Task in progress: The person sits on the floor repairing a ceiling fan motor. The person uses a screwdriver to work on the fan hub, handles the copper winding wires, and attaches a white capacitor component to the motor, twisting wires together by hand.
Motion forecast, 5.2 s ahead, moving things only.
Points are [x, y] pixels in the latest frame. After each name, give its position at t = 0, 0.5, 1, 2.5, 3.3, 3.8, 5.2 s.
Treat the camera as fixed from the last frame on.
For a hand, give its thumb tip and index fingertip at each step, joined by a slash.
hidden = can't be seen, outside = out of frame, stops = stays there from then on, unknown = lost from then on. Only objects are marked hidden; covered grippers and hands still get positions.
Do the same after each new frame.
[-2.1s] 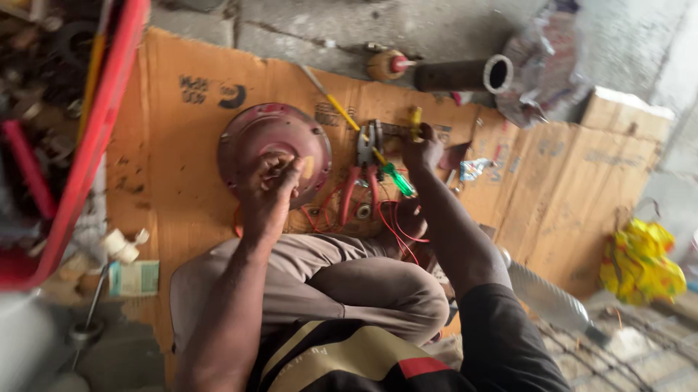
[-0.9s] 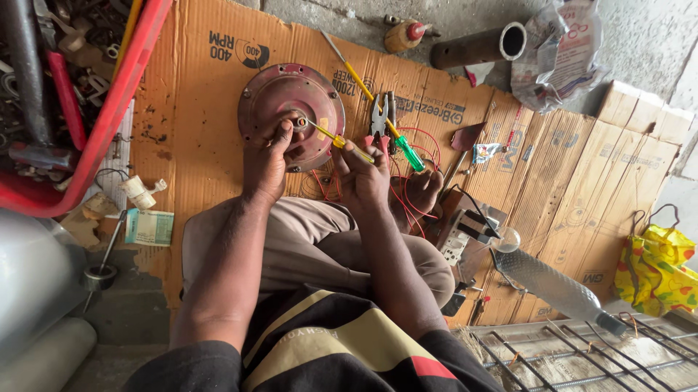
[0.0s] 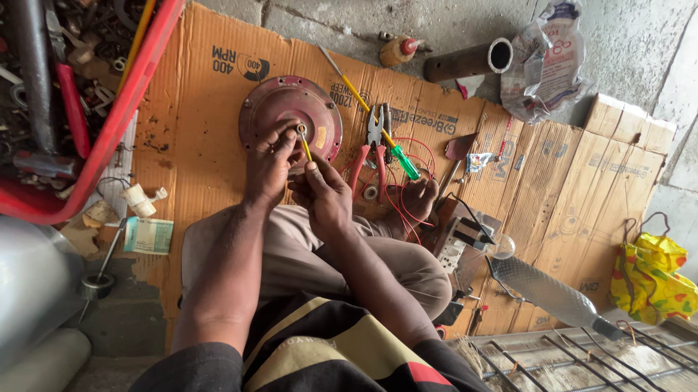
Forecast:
small yellow screwdriver: [309, 159] [334, 162] [333, 149] [308, 152] [308, 147] [313, 138] [301, 161]
left hand: [303, 105]/[310, 91] [304, 108]/[310, 98] [305, 111]/[310, 105] [289, 102]/[303, 100] [307, 126]/[306, 106] [314, 120]/[309, 103] [301, 117]/[309, 111]
right hand: [301, 139]/[298, 125] [329, 149]/[324, 144] [328, 148]/[331, 138] [310, 134]/[296, 148] [308, 143]/[297, 168] [305, 142]/[307, 162] [285, 147]/[285, 147]

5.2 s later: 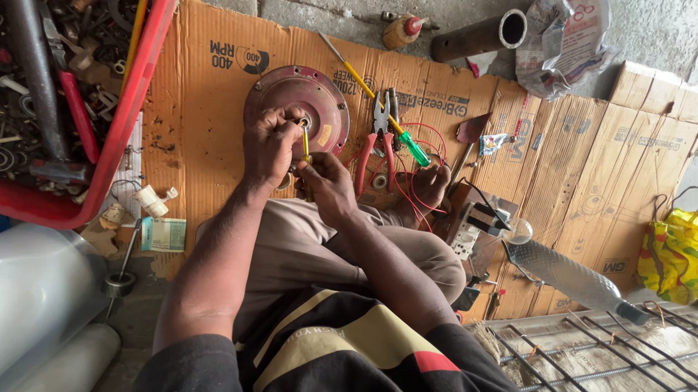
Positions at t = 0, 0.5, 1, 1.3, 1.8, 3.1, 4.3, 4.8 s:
maroon ceiling fan motor: [296, 118] [295, 117] [303, 121] [295, 114] [305, 114] [296, 127] [277, 107] [289, 113]
small yellow screwdriver: [306, 152] [308, 134] [299, 141] [298, 137] [312, 141] [322, 172] [303, 115] [303, 168]
red-handled pliers: [378, 135] [378, 135] [378, 135] [378, 135] [378, 135] [385, 127] [373, 154] [378, 140]
left hand: [303, 108]/[311, 101] [302, 103]/[301, 110] [308, 80]/[306, 84] [292, 74]/[296, 87] [307, 63]/[324, 78] [320, 99]/[305, 121] [246, 39]/[244, 52] [324, 63]/[324, 95]
right hand: [290, 140]/[290, 139] [295, 125]/[289, 122] [298, 141]/[295, 135] [301, 135]/[292, 126] [309, 122]/[308, 126] [356, 133]/[371, 133] [371, 130]/[360, 148] [298, 155]/[297, 148]

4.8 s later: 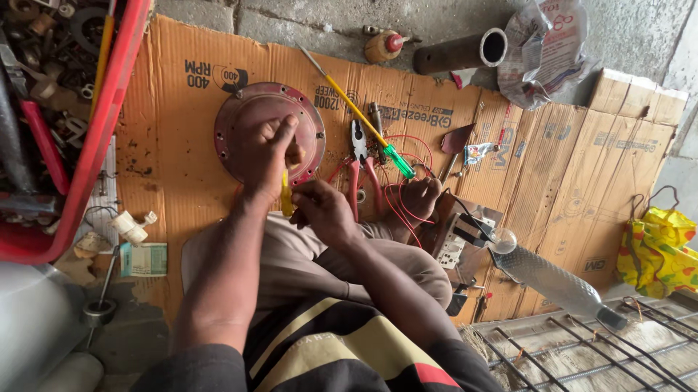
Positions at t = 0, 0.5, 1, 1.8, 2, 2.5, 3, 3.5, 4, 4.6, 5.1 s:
maroon ceiling fan motor: [269, 136] [269, 135] [269, 135] [275, 150] [281, 147] [271, 136] [271, 131] [325, 180] [283, 130] [280, 142] [281, 149]
small yellow screwdriver: [286, 191] [293, 188] [295, 184] [283, 191] [280, 192] [273, 196] [295, 188] [305, 249] [302, 190] [301, 200] [302, 205]
red-handled pliers: [361, 160] [361, 160] [361, 160] [438, 106] [538, 85] [371, 145] [374, 130] [374, 130] [374, 130] [372, 133] [369, 161]
left hand: [303, 86]/[305, 117] [314, 95]/[299, 114] [300, 83]/[299, 131] [319, 176]/[304, 187] [326, 174]/[305, 187] [314, 118]/[307, 135] [312, 91]/[308, 127] [382, 198]/[374, 201] [309, 116]/[291, 135] [311, 126]/[295, 143] [310, 134]/[298, 151]
right hand: [280, 177]/[279, 168] [281, 171]/[283, 171] [294, 161]/[293, 167] [453, 112]/[443, 127] [479, 103]/[463, 97] [360, 154]/[364, 158] [326, 124]/[302, 131] [281, 148]/[278, 125] [392, 175]/[398, 165] [360, 159]/[374, 140] [347, 179]/[371, 156]

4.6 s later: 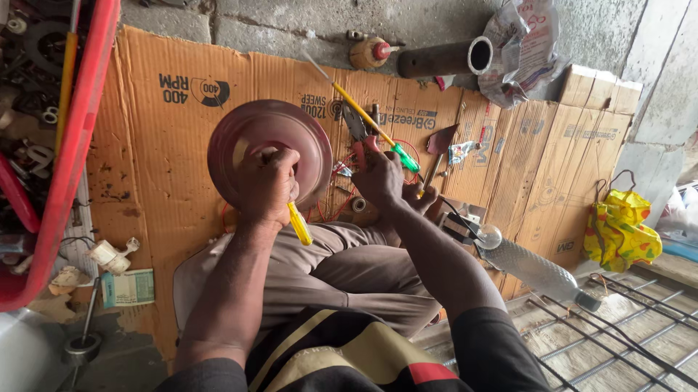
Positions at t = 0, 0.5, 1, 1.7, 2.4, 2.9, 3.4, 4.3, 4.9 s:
maroon ceiling fan motor: [269, 158] [270, 164] [265, 160] [268, 161] [280, 161] [261, 153] [245, 165] [330, 176] [254, 136]
small yellow screwdriver: [296, 217] [296, 220] [290, 215] [294, 193] [294, 190] [289, 200] [287, 211] [324, 251] [285, 195]
red-handled pliers: [361, 142] [362, 171] [360, 199] [349, 192] [352, 197] [339, 187] [369, 183] [359, 171] [353, 164]
left hand: [301, 139]/[285, 158] [299, 146]/[288, 165] [299, 136]/[294, 154] [295, 113]/[296, 131] [256, 126]/[259, 124] [280, 104]/[278, 136] [283, 123]/[274, 147] [359, 170]/[349, 178] [282, 131]/[265, 147]
right hand: [348, 165]/[360, 144] [338, 188]/[359, 162] [336, 208]/[337, 197] [325, 198]/[319, 176] [335, 203]/[326, 182] [319, 204]/[326, 190] [330, 191]/[332, 188] [337, 153]/[335, 153] [430, 292]/[428, 291]

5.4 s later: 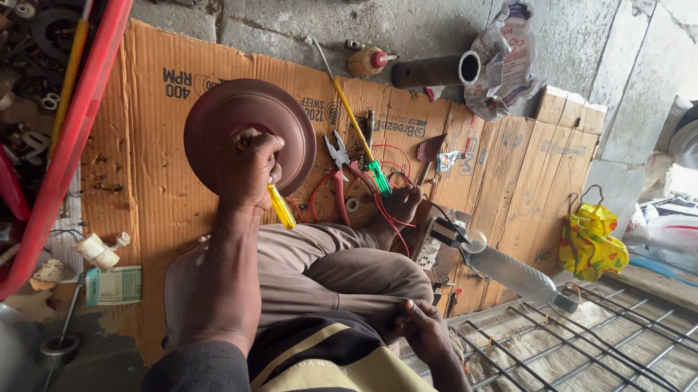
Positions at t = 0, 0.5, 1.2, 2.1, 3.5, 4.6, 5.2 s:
maroon ceiling fan motor: [250, 139] [250, 143] [270, 163] [306, 202] [304, 196] [306, 200] [293, 191]
small yellow screwdriver: [277, 201] [280, 203] [292, 220] [335, 210] [369, 205] [332, 169] [328, 168]
left hand: [278, 139]/[260, 152] [281, 141]/[263, 153] [303, 155]/[286, 165] [342, 145]/[335, 159] [335, 193]/[323, 159] [333, 179]/[331, 149] [323, 214]/[288, 146]
right hand: [410, 298]/[403, 304] [410, 302]/[401, 300] [345, 147]/[297, 147] [365, 207]/[336, 212] [363, 200]/[359, 186] [296, 181]/[299, 161] [290, 178]/[301, 166]

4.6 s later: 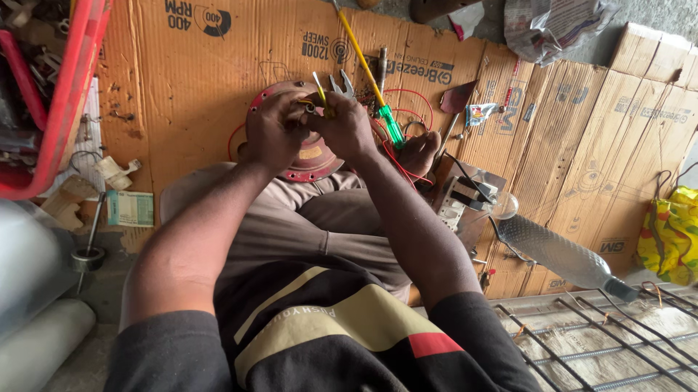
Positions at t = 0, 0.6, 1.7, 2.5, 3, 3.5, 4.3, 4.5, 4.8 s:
small yellow screwdriver: [324, 98] [321, 98] [331, 98] [338, 92] [328, 100] [328, 103] [322, 101] [315, 101] [312, 106]
left hand: [326, 111]/[323, 75] [325, 158]/[290, 83] [324, 157]/[291, 86] [311, 80]/[316, 78] [314, 100]/[320, 90] [306, 77]/[305, 75] [298, 86]/[300, 81] [289, 101]/[291, 98] [255, 37]/[260, 56]
right hand: [282, 107]/[289, 88] [278, 106]/[292, 95] [298, 89]/[302, 86] [306, 86]/[303, 71] [300, 65]/[299, 78] [302, 66]/[298, 74] [302, 72]/[297, 77] [301, 76]/[301, 85] [296, 74]/[287, 87]

